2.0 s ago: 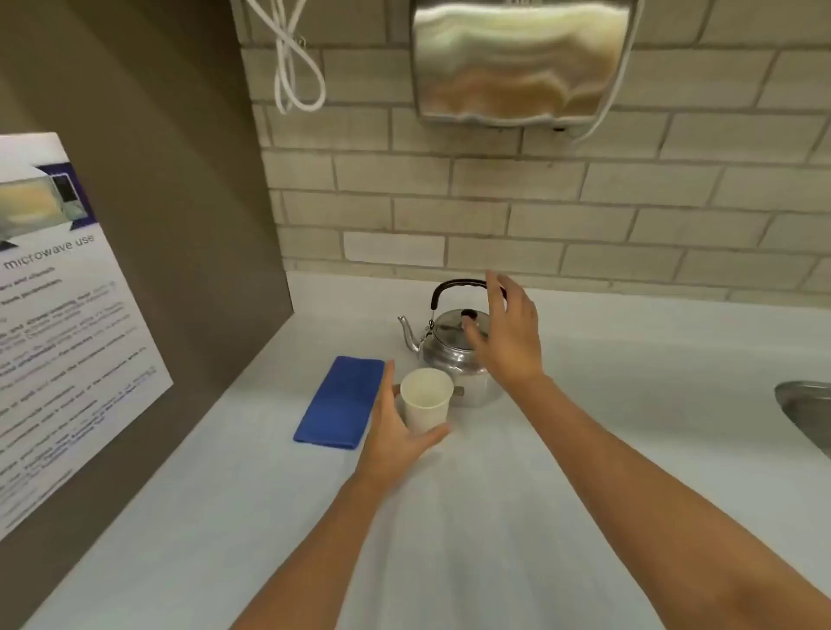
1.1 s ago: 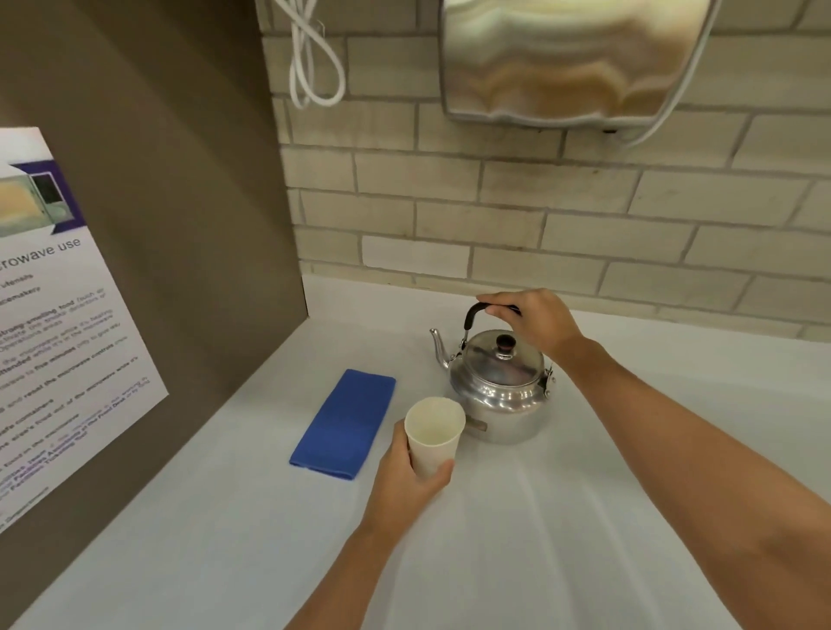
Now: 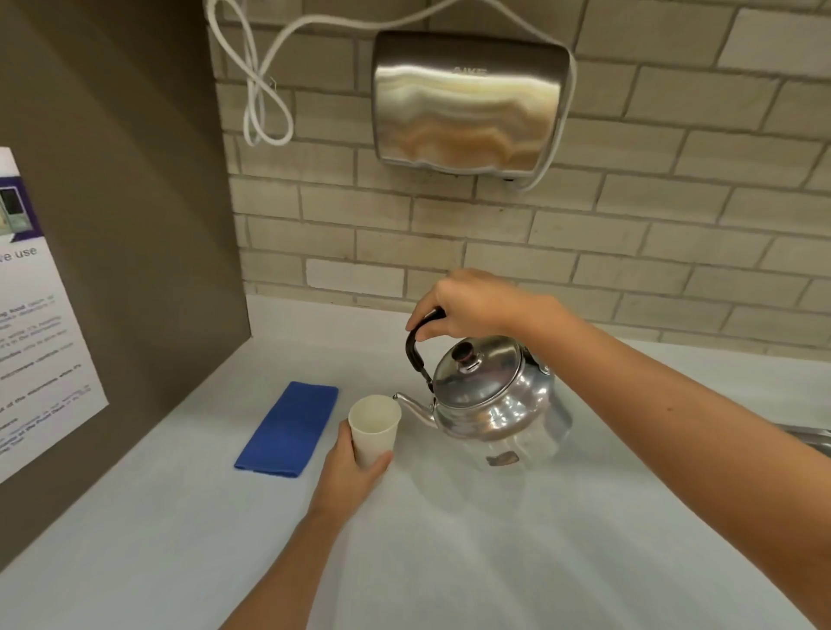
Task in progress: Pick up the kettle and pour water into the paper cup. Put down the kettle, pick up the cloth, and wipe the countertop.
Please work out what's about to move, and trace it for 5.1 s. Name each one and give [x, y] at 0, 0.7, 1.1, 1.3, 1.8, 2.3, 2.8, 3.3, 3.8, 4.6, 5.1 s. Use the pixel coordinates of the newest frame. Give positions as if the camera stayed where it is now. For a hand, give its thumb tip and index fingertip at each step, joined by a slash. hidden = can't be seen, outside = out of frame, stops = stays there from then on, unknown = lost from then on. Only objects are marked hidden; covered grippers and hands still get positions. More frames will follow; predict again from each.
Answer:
silver kettle with black handle: [497, 401] [499, 392] [496, 395] [497, 396] [508, 394] [511, 391] [511, 385] [510, 381] [508, 378] [500, 391] [449, 362]
right hand: [416, 335]/[405, 326] [404, 335]/[398, 328] [398, 336]/[392, 329] [398, 336]/[392, 330] [407, 334]/[403, 328] [410, 331]/[405, 325] [408, 330]/[403, 321] [405, 330]/[399, 322] [401, 329]/[395, 322] [423, 328]/[413, 322] [427, 295]/[419, 289]

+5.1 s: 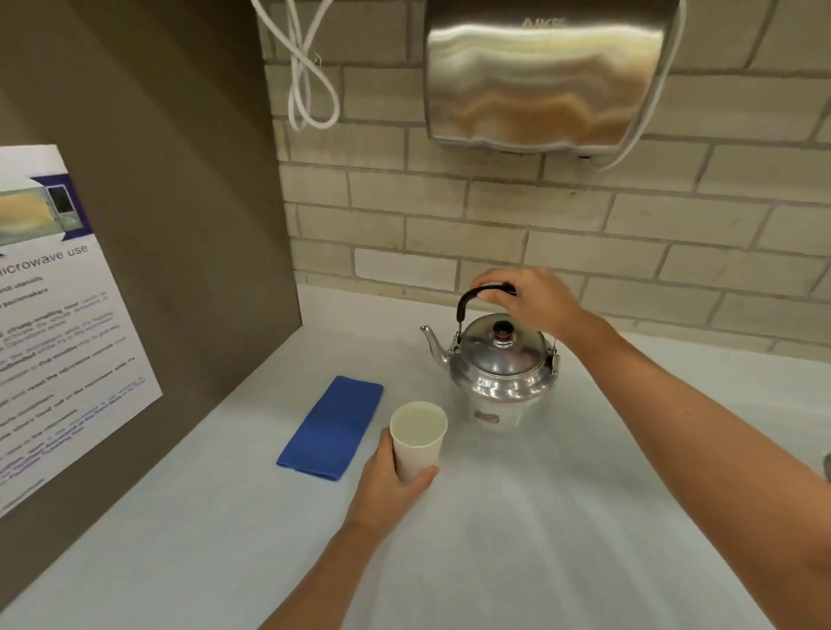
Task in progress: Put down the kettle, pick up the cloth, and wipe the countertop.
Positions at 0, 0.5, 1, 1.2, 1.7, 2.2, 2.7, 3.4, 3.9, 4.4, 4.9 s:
silver kettle with black handle: [503, 369] [471, 384] stops
folded blue cloth: [332, 427] [332, 427] [332, 427] [332, 427] [340, 424] [275, 468] [445, 615] [589, 491] [596, 465] [546, 503] [535, 546]
left hand: [440, 469]/[413, 423] [441, 468]/[414, 422] [427, 488]/[408, 427] [364, 478]/[378, 443] [362, 403]/[366, 382] [303, 448]/[311, 417] [466, 583]/[447, 525] [625, 478]/[609, 440] [632, 449]/[619, 420] [581, 490]/[571, 448] [579, 525]/[568, 481]
right hand: [480, 294]/[472, 286] [457, 312]/[452, 308] [490, 336]/[489, 300] [496, 436]/[496, 397] [492, 531]/[500, 497] [490, 530]/[499, 497] [594, 563]/[587, 524] [680, 524]/[667, 488] [719, 517]/[726, 477] [651, 534]/[644, 500] [645, 550]/[638, 516]

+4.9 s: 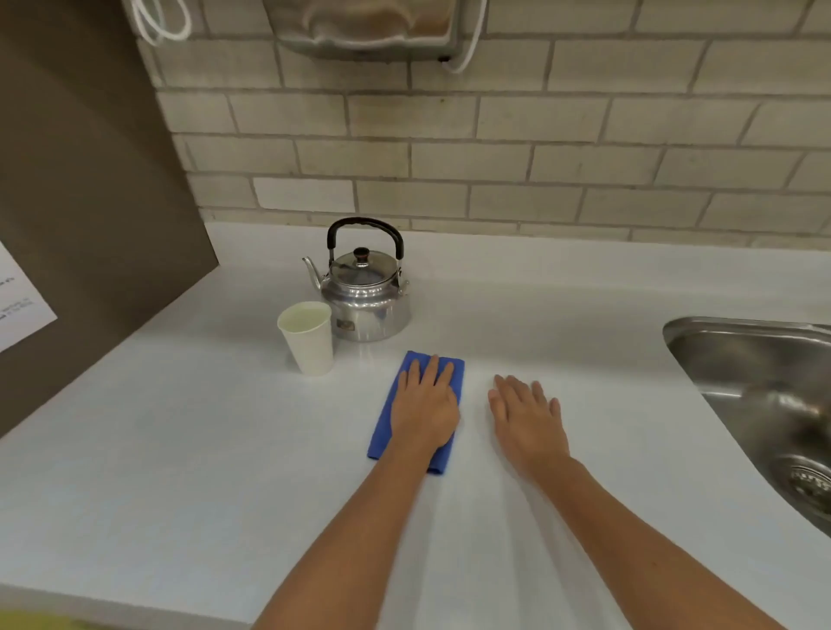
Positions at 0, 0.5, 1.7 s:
folded blue cloth: [418, 410] [172, 431] [242, 351]
left hand: [447, 385]/[444, 355] [197, 403]/[192, 375] [261, 330]/[264, 308]
right hand: [495, 393]/[498, 374] [406, 391]/[416, 369] [395, 359]/[418, 348]

